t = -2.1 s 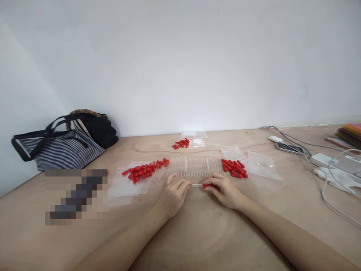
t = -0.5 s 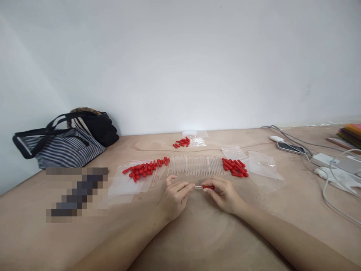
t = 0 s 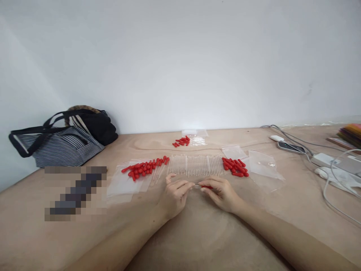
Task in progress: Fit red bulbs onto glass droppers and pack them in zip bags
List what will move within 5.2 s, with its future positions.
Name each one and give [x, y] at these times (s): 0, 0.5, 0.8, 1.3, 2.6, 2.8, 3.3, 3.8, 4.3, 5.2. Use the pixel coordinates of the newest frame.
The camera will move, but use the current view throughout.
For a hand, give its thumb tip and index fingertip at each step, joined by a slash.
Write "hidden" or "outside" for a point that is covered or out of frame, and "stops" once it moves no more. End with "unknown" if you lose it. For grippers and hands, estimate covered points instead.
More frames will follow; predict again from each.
red rubber bulb: [206, 187] [208, 189] [207, 189] [167, 154] hidden hidden hidden hidden hidden hidden
glass dropper tube: [196, 187] [198, 189] [197, 189] [160, 164] hidden hidden hidden hidden hidden hidden
red rubber bulb: hidden hidden hidden hidden hidden hidden [244, 165] [243, 165] [208, 183] [206, 187]
glass dropper tube: hidden hidden hidden hidden hidden [178, 166] [193, 185] [196, 186] [195, 183] [197, 188]
left hand: [189, 187]/[196, 187] [191, 189]/[197, 191] [192, 190]/[195, 191] [160, 166]/[161, 168] [169, 163]/[165, 167] [173, 166]/[171, 171] [186, 184]/[183, 189] [193, 185]/[192, 188] [189, 184]/[193, 186] [191, 187]/[195, 191]
right hand: [204, 190]/[198, 187] [204, 191]/[200, 190] [204, 192]/[199, 190] [209, 184]/[204, 170] [214, 178]/[212, 179] [226, 168]/[226, 165] [237, 168]/[242, 170] [237, 166]/[242, 169] [207, 184]/[203, 185] [205, 189]/[203, 190]

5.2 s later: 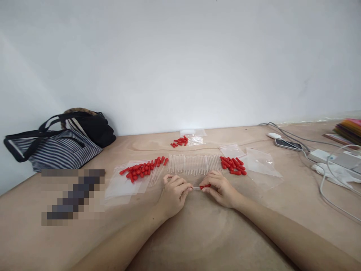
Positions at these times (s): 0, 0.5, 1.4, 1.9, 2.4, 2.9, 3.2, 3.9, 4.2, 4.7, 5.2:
red rubber bulb: [204, 187] [206, 186] [207, 187] [206, 179] [207, 182] [208, 185] [207, 188] [207, 188] [207, 186] [177, 163] [163, 160]
glass dropper tube: [196, 188] [196, 188] [197, 187] [196, 181] [197, 184] [198, 187] [198, 189] [197, 190] [198, 190] [170, 171] [160, 168]
left hand: [190, 187]/[193, 191] [190, 187]/[193, 191] [191, 188]/[194, 192] [190, 182]/[193, 185] [192, 187]/[196, 187] [194, 189]/[196, 191] [193, 190]/[196, 192] [192, 191]/[196, 195] [193, 190]/[198, 195] [170, 173]/[171, 176] [160, 167]/[157, 170]
right hand: [203, 188]/[201, 190] [203, 189]/[203, 190] [201, 193]/[202, 191] [202, 182]/[201, 180] [201, 183]/[200, 182] [202, 188]/[202, 188] [201, 193]/[200, 192] [198, 194]/[199, 192] [200, 195]/[199, 184] [207, 183]/[205, 175] [210, 179]/[207, 177]

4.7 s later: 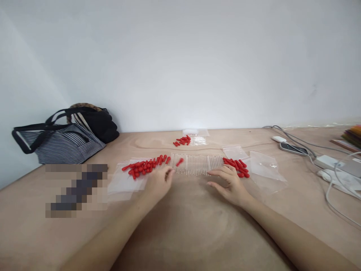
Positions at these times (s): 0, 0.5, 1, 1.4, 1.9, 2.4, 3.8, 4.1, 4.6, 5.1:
red rubber bulb: [179, 162] [165, 158] hidden hidden hidden hidden hidden hidden hidden hidden
glass dropper tube: [172, 169] [162, 166] hidden hidden hidden hidden hidden hidden hidden hidden
red rubber bulb: hidden hidden hidden hidden [241, 163] [236, 164] [208, 184] [208, 187] [208, 185] [208, 184]
left hand: [172, 172]/[173, 174] [162, 165]/[159, 168] [174, 161]/[169, 162] [171, 159]/[168, 160] [187, 183]/[184, 188] [191, 189]/[191, 188] [192, 185]/[195, 188] [192, 186]/[194, 189] [192, 186]/[195, 190] [193, 184]/[196, 187]
right hand: [210, 184]/[208, 175] [212, 180]/[210, 178] [215, 177]/[213, 177] [225, 166]/[223, 168] [233, 161]/[234, 162] [228, 164]/[228, 165] [208, 186]/[205, 188] [207, 188]/[204, 190] [205, 188]/[202, 189] [204, 189]/[201, 181]

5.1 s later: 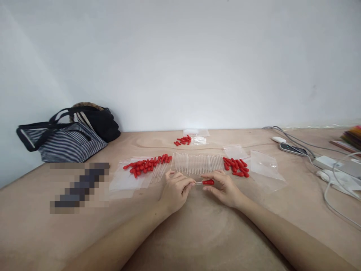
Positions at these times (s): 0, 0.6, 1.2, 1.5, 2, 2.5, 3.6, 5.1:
red rubber bulb: [208, 182] [205, 187] [161, 158] hidden hidden hidden hidden hidden
red rubber bulb: hidden hidden hidden hidden hidden hidden [243, 170] [210, 184]
left hand: [193, 182]/[196, 185] [194, 186]/[194, 189] [161, 166]/[161, 167] [164, 164]/[163, 164] [175, 162]/[171, 162] [173, 160]/[170, 161] [194, 187]/[195, 187] [195, 187]/[197, 188]
right hand: [204, 188]/[201, 180] [206, 187]/[199, 187] [211, 182]/[206, 174] [211, 181]/[207, 174] [213, 180]/[208, 173] [218, 174]/[215, 169] [239, 175]/[238, 174] [207, 187]/[207, 188]

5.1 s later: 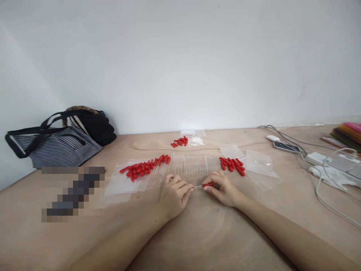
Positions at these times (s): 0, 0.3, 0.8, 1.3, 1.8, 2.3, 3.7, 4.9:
red rubber bulb: [207, 184] [208, 185] [207, 187] [207, 184] [177, 157] [163, 158] hidden hidden
glass dropper tube: [197, 187] [197, 187] [197, 188] [197, 187] [170, 165] [160, 166] hidden hidden
red rubber bulb: hidden hidden hidden hidden hidden hidden [234, 164] [223, 177]
left hand: [192, 188]/[195, 189] [192, 189]/[195, 190] [192, 189]/[196, 190] [193, 189]/[197, 190] [167, 168]/[170, 168] [160, 167]/[159, 167] [184, 184]/[182, 188] [188, 186]/[188, 188]
right hand: [204, 187]/[204, 188] [203, 190]/[204, 188] [201, 191]/[200, 190] [201, 189]/[202, 187] [205, 183]/[205, 173] [206, 182]/[205, 176] [228, 165]/[229, 165] [228, 178]/[230, 181]

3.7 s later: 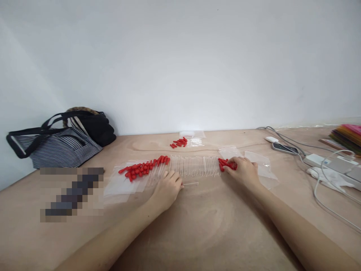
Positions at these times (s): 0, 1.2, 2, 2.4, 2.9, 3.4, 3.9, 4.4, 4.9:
red rubber bulb: [232, 166] [221, 178] [202, 186] [202, 185] [203, 187] [203, 187] [202, 187] [203, 189] [165, 157]
glass dropper tube: [190, 184] [190, 188] [192, 185] [192, 186] [193, 188] [193, 188] [193, 188] [193, 189] [160, 165]
left hand: [183, 185]/[180, 189] [186, 187]/[186, 189] [186, 184]/[189, 187] [187, 184]/[190, 188] [188, 187]/[191, 191] [188, 186]/[191, 190] [189, 187]/[191, 191] [190, 188]/[192, 191] [158, 162]/[159, 162]
right hand: [226, 166]/[228, 166] [226, 180]/[228, 183] [200, 189]/[197, 189] [201, 188]/[199, 189] [199, 190]/[199, 191] [198, 189]/[198, 190] [196, 191]/[196, 192] [195, 193]/[196, 190] [219, 167]/[220, 164]

